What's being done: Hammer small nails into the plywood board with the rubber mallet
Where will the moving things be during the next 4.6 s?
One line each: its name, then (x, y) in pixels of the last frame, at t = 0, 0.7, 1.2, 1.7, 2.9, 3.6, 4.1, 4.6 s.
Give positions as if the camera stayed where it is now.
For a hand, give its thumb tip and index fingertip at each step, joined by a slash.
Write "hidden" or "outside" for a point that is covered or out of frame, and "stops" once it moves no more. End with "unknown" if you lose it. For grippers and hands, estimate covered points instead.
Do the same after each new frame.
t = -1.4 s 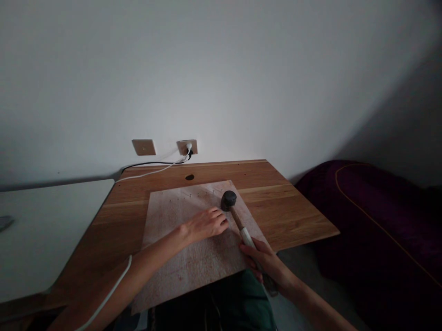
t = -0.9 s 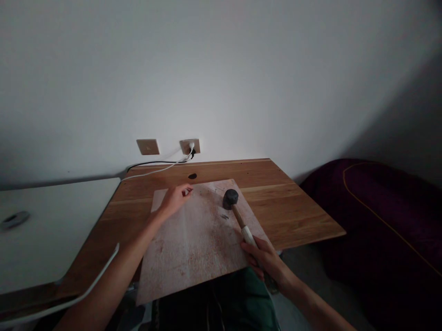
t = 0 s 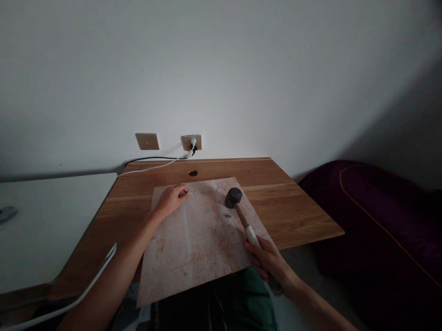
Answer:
rubber mallet: (247, 226) (246, 226) (220, 201) (203, 205) (205, 202) (202, 207) (201, 208) (199, 209)
right hand: (242, 241)/(247, 247) (243, 239)/(250, 249) (216, 213)/(227, 224) (198, 219)/(209, 227) (200, 217)/(209, 222) (196, 220)/(207, 227) stops

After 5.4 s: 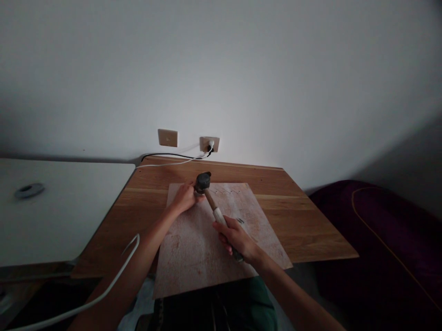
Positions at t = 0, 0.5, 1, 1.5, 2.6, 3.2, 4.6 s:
rubber mallet: (216, 210) (217, 209) (241, 224) (265, 239) (265, 238) (266, 234) (211, 208)
left hand: (203, 196)/(202, 188) (202, 195)/(201, 190) (219, 206)/(221, 206) (244, 227)/(244, 230) (193, 192)/(196, 193) (197, 192)/(199, 190) (198, 197)/(196, 185)

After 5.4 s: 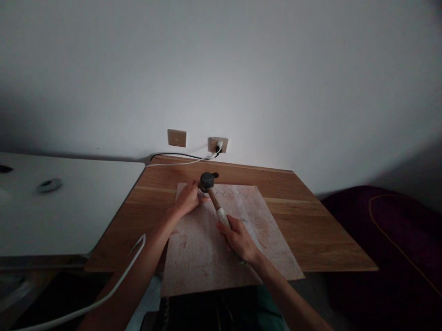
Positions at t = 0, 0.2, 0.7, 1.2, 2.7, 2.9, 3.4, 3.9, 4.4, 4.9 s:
rubber mallet: (220, 210) (218, 211) (226, 208) (220, 210) (273, 231) (248, 233) (239, 227) (229, 227) stops
left hand: (205, 197)/(205, 187) (205, 197)/(205, 187) (205, 194)/(205, 194) (207, 196)/(204, 186) (193, 188)/(197, 187) (190, 188)/(192, 187) (193, 191)/(196, 190) (193, 193)/(196, 192) (194, 194)/(198, 194) (197, 194)/(197, 194)
right hand: (214, 219)/(222, 231) (213, 220)/(223, 233) (220, 219)/(223, 226) (217, 222)/(221, 228) (271, 239)/(261, 242) (247, 240)/(243, 234) (233, 239)/(234, 236) (221, 235)/(220, 232) (224, 234)/(223, 231) (226, 229)/(235, 242)

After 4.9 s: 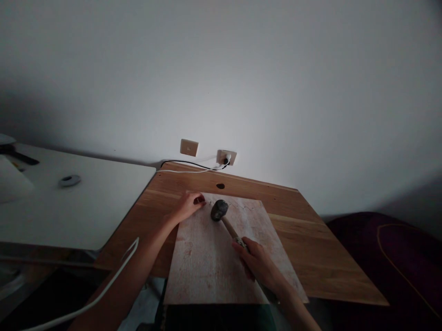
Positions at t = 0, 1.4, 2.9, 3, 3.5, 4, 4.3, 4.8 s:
rubber mallet: (237, 240) (227, 221) (323, 247) stops
plywood board: (227, 246) (227, 246) (227, 246) (227, 246) (231, 245) (234, 243) (236, 242) (283, 242)
left hand: (204, 203)/(204, 203) (204, 204)/(205, 200) (199, 201)/(198, 194) (196, 207)/(194, 198) (198, 244)/(197, 222) (201, 247)/(206, 227) (207, 247)/(209, 226) (266, 246)/(259, 226)
right hand: (231, 241)/(240, 255) (220, 222)/(226, 235) (239, 263)/(230, 263) (255, 272)/(246, 266) (260, 268)/(268, 244) (258, 258)/(269, 236) (259, 259)/(270, 237) (311, 262)/(312, 244)

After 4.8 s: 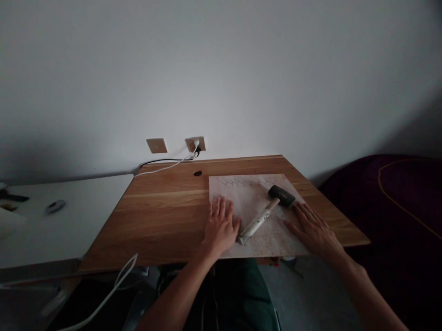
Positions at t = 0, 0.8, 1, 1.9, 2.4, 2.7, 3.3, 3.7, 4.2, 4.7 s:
plywood board: (257, 211) (284, 207) stops
left hand: (238, 219)/(232, 202) (214, 197)/(208, 184) (185, 191)/(182, 182) (174, 174)/(192, 174) (191, 182)/(190, 182) (191, 182)/(190, 183) (191, 182)/(190, 183) (186, 182)/(177, 191) (190, 189)/(183, 196) (191, 184)/(183, 168)
right hand: (288, 222)/(291, 205) (251, 200)/(250, 178) (189, 192)/(194, 175) (217, 173)/(202, 173) (193, 189)/(192, 189) (193, 190)/(190, 189) (192, 190)/(190, 189) (195, 187)/(198, 196) (193, 189)/(194, 199) (188, 193)/(196, 173)

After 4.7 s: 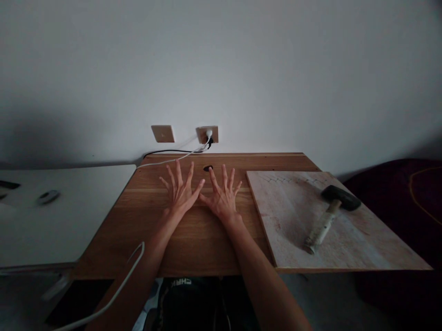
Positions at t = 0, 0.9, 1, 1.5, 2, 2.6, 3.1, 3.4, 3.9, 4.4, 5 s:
left hand: (203, 181)/(194, 162) (186, 183)/(188, 184) (187, 184)/(189, 188) (199, 181)/(189, 161) (196, 179)/(175, 159) (196, 181)/(190, 160) (195, 182)/(190, 167) (194, 184)/(191, 169) (203, 182)/(190, 160) (195, 182)/(189, 174) (196, 181)/(188, 173)
right hand: (199, 191)/(209, 169) (212, 187)/(214, 185) (214, 187)/(213, 188) (204, 184)/(217, 162) (206, 181)/(229, 161) (210, 180)/(226, 159) (210, 185)/(215, 168) (213, 186)/(215, 176) (202, 184)/(220, 161) (211, 186)/(216, 181) (203, 184)/(220, 162)

